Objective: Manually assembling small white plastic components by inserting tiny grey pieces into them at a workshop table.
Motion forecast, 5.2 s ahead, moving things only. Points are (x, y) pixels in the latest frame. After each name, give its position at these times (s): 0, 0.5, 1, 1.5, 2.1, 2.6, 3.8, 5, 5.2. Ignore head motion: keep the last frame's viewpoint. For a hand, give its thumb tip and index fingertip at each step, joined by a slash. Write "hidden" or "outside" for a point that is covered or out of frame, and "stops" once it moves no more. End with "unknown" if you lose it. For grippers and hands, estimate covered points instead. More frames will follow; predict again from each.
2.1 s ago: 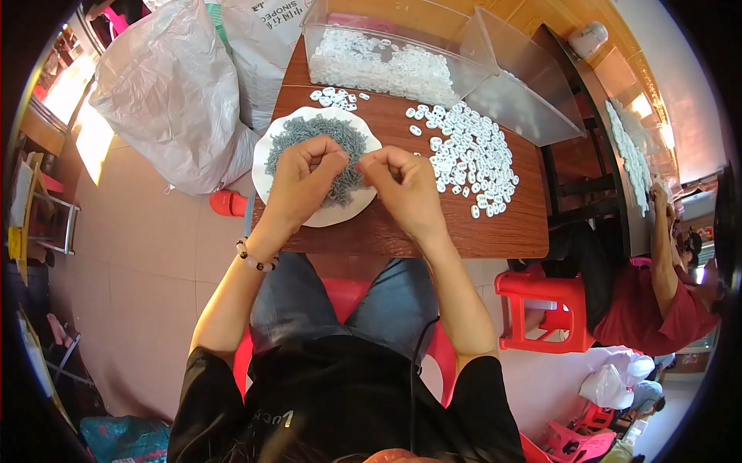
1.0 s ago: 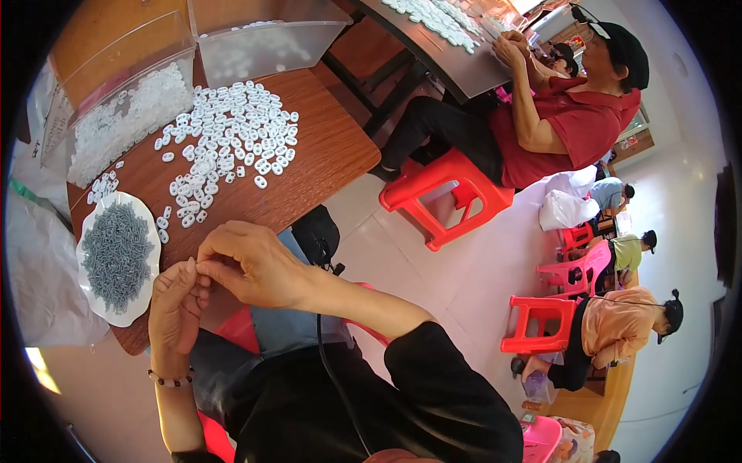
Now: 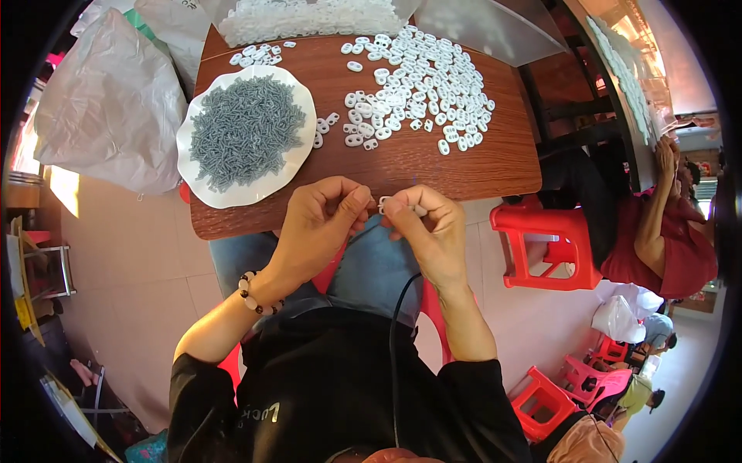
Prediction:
small white plastic insert: (384, 205) (385, 204) (380, 200) (385, 198) (387, 199) (382, 200) (429, 178) (422, 197) (419, 198)
tiny grey spring: hidden hidden hidden (377, 197) hidden hidden (421, 174) (413, 191) (410, 193)
left hand: (367, 192)/(369, 206) (373, 197)/(372, 208) (372, 201)/(369, 207) (371, 188)/(378, 202) (373, 197)/(375, 201) (370, 195)/(373, 201) (375, 149)/(372, 140) (385, 169)/(397, 186) (384, 171)/(396, 188)
right hand: (386, 207)/(384, 212) (392, 203)/(389, 210) (384, 207)/(384, 212) (391, 199)/(388, 204) (394, 198)/(390, 204) (388, 201)/(384, 207) (439, 179)/(431, 184) (429, 194)/(427, 201) (426, 196)/(425, 203)

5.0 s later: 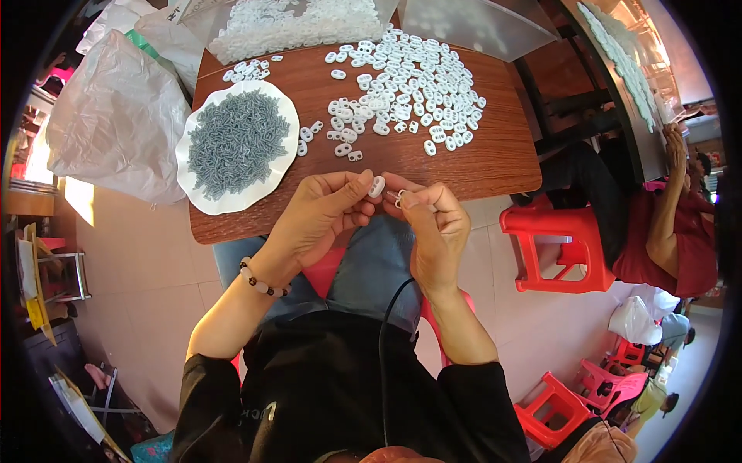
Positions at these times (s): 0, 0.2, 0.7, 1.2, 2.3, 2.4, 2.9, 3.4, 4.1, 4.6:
small white plastic insert: (401, 199) (398, 200) (395, 199) (387, 205) (400, 206) (402, 207) (402, 224) (403, 224) (400, 225) (395, 227)
white oval two-hole plastic shell: (377, 186) (377, 188) (378, 190) (379, 203) (390, 205) (390, 205) (395, 219) stops
left hand: (363, 173)/(378, 189) (362, 175)/(377, 191) (365, 179)/(379, 189) (373, 192)/(381, 201) (384, 205)/(392, 206) (383, 205)/(390, 210) (388, 219)/(387, 230) (390, 214)/(396, 235) (388, 222)/(391, 231) (387, 225)/(381, 239)
right hand: (408, 196)/(407, 202) (406, 198)/(405, 205) (404, 198)/(401, 204) (396, 208)/(398, 216) (399, 213)/(407, 216) (400, 215)/(408, 216) (406, 239)/(382, 190) (417, 237)/(390, 205) (402, 244)/(384, 198) (396, 250)/(376, 200)

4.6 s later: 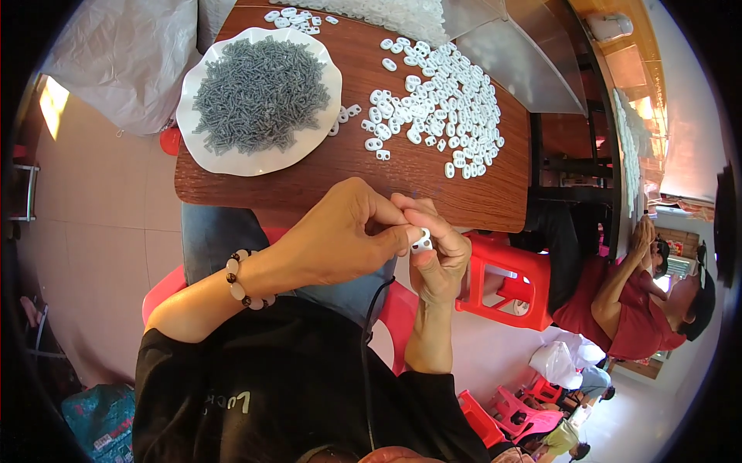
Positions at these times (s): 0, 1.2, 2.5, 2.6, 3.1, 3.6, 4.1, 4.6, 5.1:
white oval two-hole plastic shell: (421, 237) (419, 236) (427, 202) (436, 200) hidden hidden hidden hidden hidden
small white plastic insert: hidden hidden hidden hidden hidden hidden hidden (428, 140) (443, 155)
left hand: (411, 238)/(396, 249) (414, 236)/(407, 253) (411, 202)/(418, 211) (412, 201)/(419, 209) (392, 189)/(399, 202) (391, 184)/(397, 197) (366, 175)/(370, 167) (368, 176)/(369, 170) (300, 108)/(297, 93)
right hand: (423, 269)/(405, 211) (419, 252)/(403, 218) (431, 207)/(418, 183) (438, 202)/(428, 179) (575, 45)/(581, 42) (454, 144)/(452, 133) (440, 143)/(438, 133) (439, 142)/(439, 132) (446, 159)/(450, 155)

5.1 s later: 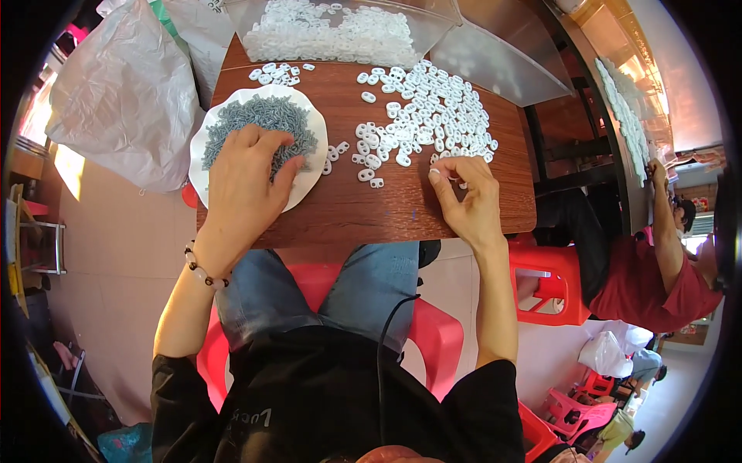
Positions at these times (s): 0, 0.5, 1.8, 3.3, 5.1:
small white plastic insert: (435, 171) (423, 192) (374, 193) hidden hidden
left hand: (292, 156)/(287, 143) (272, 148)/(272, 140) (287, 142)/(290, 134) (276, 132)/(280, 136) (275, 137)/(278, 128)
right hand: (437, 175)/(441, 170) (425, 195)/(429, 190) (378, 197)/(382, 191) (288, 145)/(289, 147) (345, 168)/(345, 161)

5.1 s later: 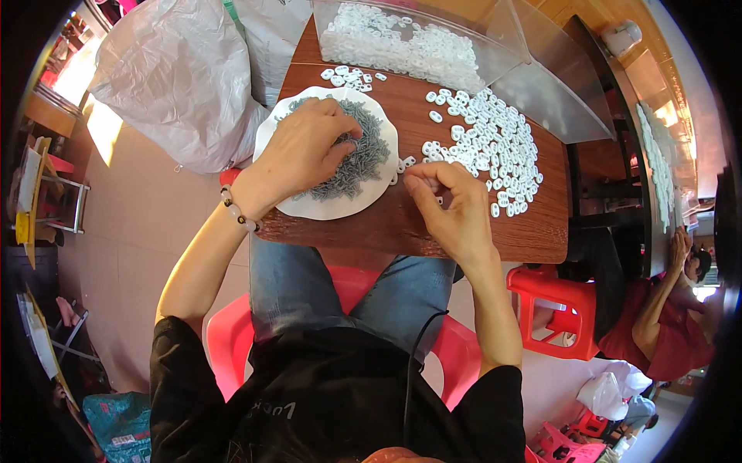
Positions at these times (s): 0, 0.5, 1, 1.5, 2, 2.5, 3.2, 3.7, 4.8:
small white plastic insert: hidden hidden hidden (383, 153) (456, 239) (451, 245) (448, 243) stops
left hand: (348, 140)/(352, 131) (345, 134)/(345, 129) (339, 147)/(338, 143) (367, 172)/(367, 179) (445, 230)/(447, 236) (441, 240)/(435, 246) (436, 236)/(431, 243) (436, 240)/(430, 242) (436, 235)/(436, 240)
right hand: (415, 182)/(414, 175) (413, 179)/(413, 175) (352, 156)/(349, 154) (386, 161)/(387, 150) (460, 242)/(455, 245) (456, 246)/(454, 252) (452, 245)/(451, 251) (449, 246)/(449, 252) (448, 245)/(442, 249)

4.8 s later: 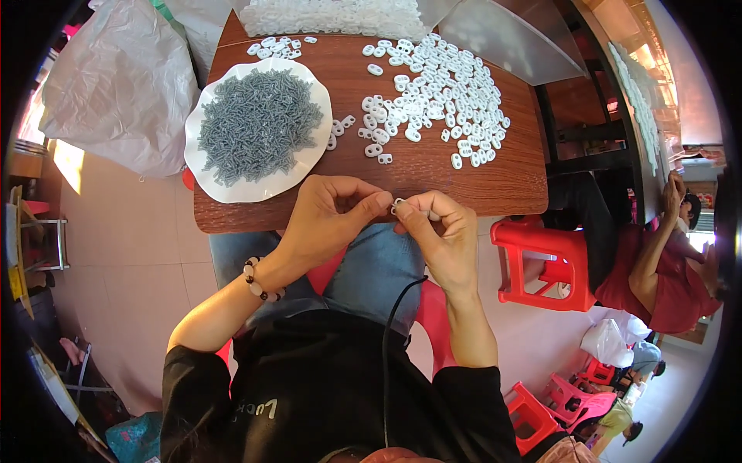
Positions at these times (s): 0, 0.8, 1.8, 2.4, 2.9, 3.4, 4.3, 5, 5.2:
small white plastic insert: (398, 206) (395, 203) (439, 193) (437, 193) (438, 197) (418, 207) (432, 211) (421, 220) (416, 223)
white oval two-hole plastic shell: (373, 150) (373, 150) hidden (380, 145) (401, 189) (412, 200) (396, 197) (394, 208) (393, 207)
tiny grey spring: hidden hidden (430, 186) (430, 186) (430, 192) hidden hidden (411, 215) (407, 216)
left hand: (386, 199)/(389, 204) (383, 198)/(388, 205) (380, 177)/(378, 152) (374, 155)/(372, 146) (395, 188)/(401, 192) (400, 190)/(409, 200) (391, 194)/(404, 192) (381, 203)/(396, 204) (380, 203)/(395, 205)
right hand: (403, 207)/(398, 213) (401, 202)/(397, 209) (445, 196)/(440, 200) (443, 196)/(437, 198) (445, 200)/(434, 202) (426, 208)/(417, 210) (441, 211)/(429, 214) (427, 218)/(425, 223) (421, 223)/(421, 227)

